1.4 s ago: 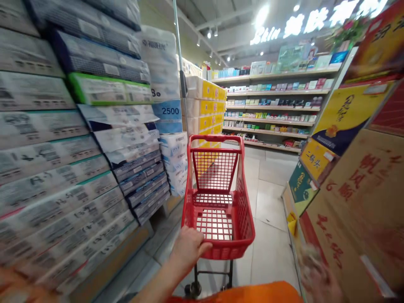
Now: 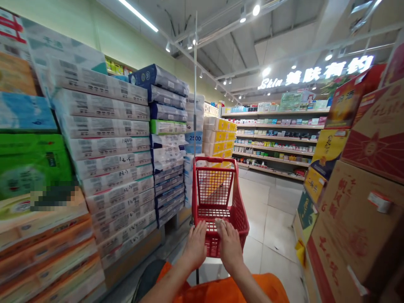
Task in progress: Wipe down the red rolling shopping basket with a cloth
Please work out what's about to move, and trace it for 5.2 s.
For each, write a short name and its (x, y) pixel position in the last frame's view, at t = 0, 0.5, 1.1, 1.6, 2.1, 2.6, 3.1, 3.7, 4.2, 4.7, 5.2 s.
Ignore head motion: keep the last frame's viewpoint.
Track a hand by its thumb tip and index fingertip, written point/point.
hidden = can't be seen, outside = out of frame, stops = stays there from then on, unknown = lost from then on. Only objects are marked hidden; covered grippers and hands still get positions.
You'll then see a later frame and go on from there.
red rolling shopping basket: (216, 206) (218, 208) (229, 211) (230, 210) (228, 214) (215, 218) (210, 222) (219, 218) (221, 213) (218, 214) (217, 215)
small white patterned cloth: (219, 224) (207, 228) (235, 239) (245, 236) (249, 228) (191, 197) (182, 202) (206, 202) (205, 201) (212, 211) (249, 222)
left hand: (202, 249)/(208, 226) (210, 231)/(212, 231) (238, 244)/(236, 243) (245, 239)/(245, 234) (249, 228)/(248, 226) (191, 203)/(197, 198) (178, 207)/(185, 200) (203, 212)/(207, 208) (206, 207)/(206, 193) (202, 213)/(204, 199) (199, 215)/(203, 199)
right hand: (226, 240)/(221, 222) (233, 243)/(227, 230) (257, 234)/(255, 239) (254, 241)/(251, 243) (273, 231)/(269, 235) (250, 227)/(248, 225) (237, 223)/(236, 220) (244, 224)/(242, 219) (206, 207)/(204, 195) (210, 214)/(213, 201) (257, 227)/(252, 216)

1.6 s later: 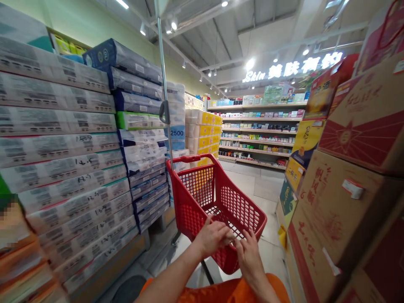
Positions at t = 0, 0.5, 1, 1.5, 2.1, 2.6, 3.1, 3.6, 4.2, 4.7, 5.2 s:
red rolling shopping basket: (215, 209) (212, 213) (197, 220) (192, 225) (202, 219) (204, 213) (201, 215) (201, 216) (201, 217) (203, 216) (209, 216)
small white patterned cloth: (229, 237) (233, 226) (170, 200) (157, 208) (186, 205) (186, 202) (194, 213) (233, 220) (241, 221) (221, 217) (202, 213)
left hand: (229, 239)/(229, 233) (233, 226)/(232, 224) (168, 208)/(177, 201) (152, 214)/(161, 206) (182, 215)/(188, 210) (186, 210)/(187, 194) (183, 217)/(185, 200) (179, 219)/(183, 200) (169, 213)/(172, 195) (165, 215)/(171, 195) (168, 216)/(171, 197)
right hand: (239, 239)/(236, 241) (257, 226)/(253, 230) (234, 225)/(232, 223) (220, 223)/(220, 219) (228, 222)/(227, 217) (187, 210)/(184, 196) (192, 217)/(195, 201) (241, 224)/(237, 213) (244, 225)/(240, 213) (225, 222)/(219, 208) (205, 217)/(200, 205)

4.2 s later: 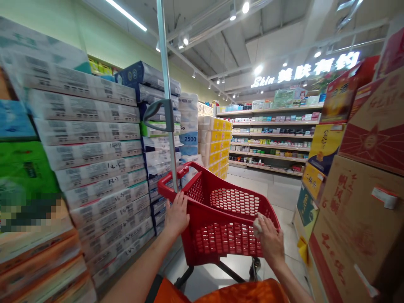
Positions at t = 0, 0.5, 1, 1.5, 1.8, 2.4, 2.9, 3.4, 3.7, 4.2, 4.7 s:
small white patterned cloth: (258, 226) (237, 220) (219, 215) (224, 216) (225, 215) (253, 220) (263, 224) (254, 220) (252, 220) (218, 211) (176, 150)
left hand: (188, 213)/(190, 197) (184, 215)/(189, 196) (187, 216)/(189, 198) (194, 221)/(196, 202) (196, 220)/(200, 202) (197, 214)/(201, 200) (195, 215)/(200, 200) (196, 219)/(200, 201) (195, 220)/(200, 201) (179, 211)/(186, 195) (169, 203)/(173, 188)
right hand: (261, 230)/(256, 218) (242, 226)/(235, 212) (222, 219)/(216, 208) (226, 219)/(222, 211) (231, 220)/(225, 209) (256, 220)/(254, 212) (264, 224)/(263, 216) (254, 220)/(254, 214) (255, 224)/(252, 213) (218, 212)/(216, 203) (175, 159)/(168, 150)

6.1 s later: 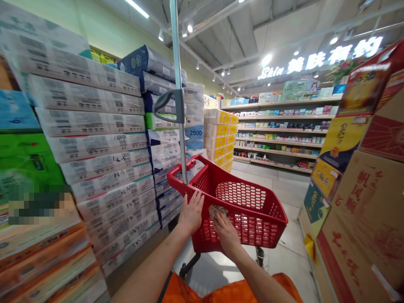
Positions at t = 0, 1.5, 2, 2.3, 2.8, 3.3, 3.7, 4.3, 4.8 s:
red rolling shopping basket: (227, 210) (225, 209) (226, 207) (226, 207) (226, 202) (226, 203) (226, 205) stops
small white patterned cloth: (217, 214) (278, 229) (252, 233) (263, 223) (261, 212) (235, 205) (216, 200) (198, 201) (231, 206)
left hand: (199, 213)/(204, 196) (235, 241)/(240, 221) (250, 237)/(251, 235) (255, 240)/(259, 237) (222, 234)/(226, 216) (213, 231)/(216, 212) (202, 227)/(206, 207) (185, 223)/(188, 206) (193, 203)/(199, 189)
right hand: (219, 224)/(210, 216) (281, 235)/(277, 221) (260, 235)/(252, 222) (266, 227)/(260, 214) (261, 225)/(255, 213) (234, 223)/(227, 214) (217, 219)/(209, 210) (194, 213)/(188, 208) (235, 209)/(228, 200)

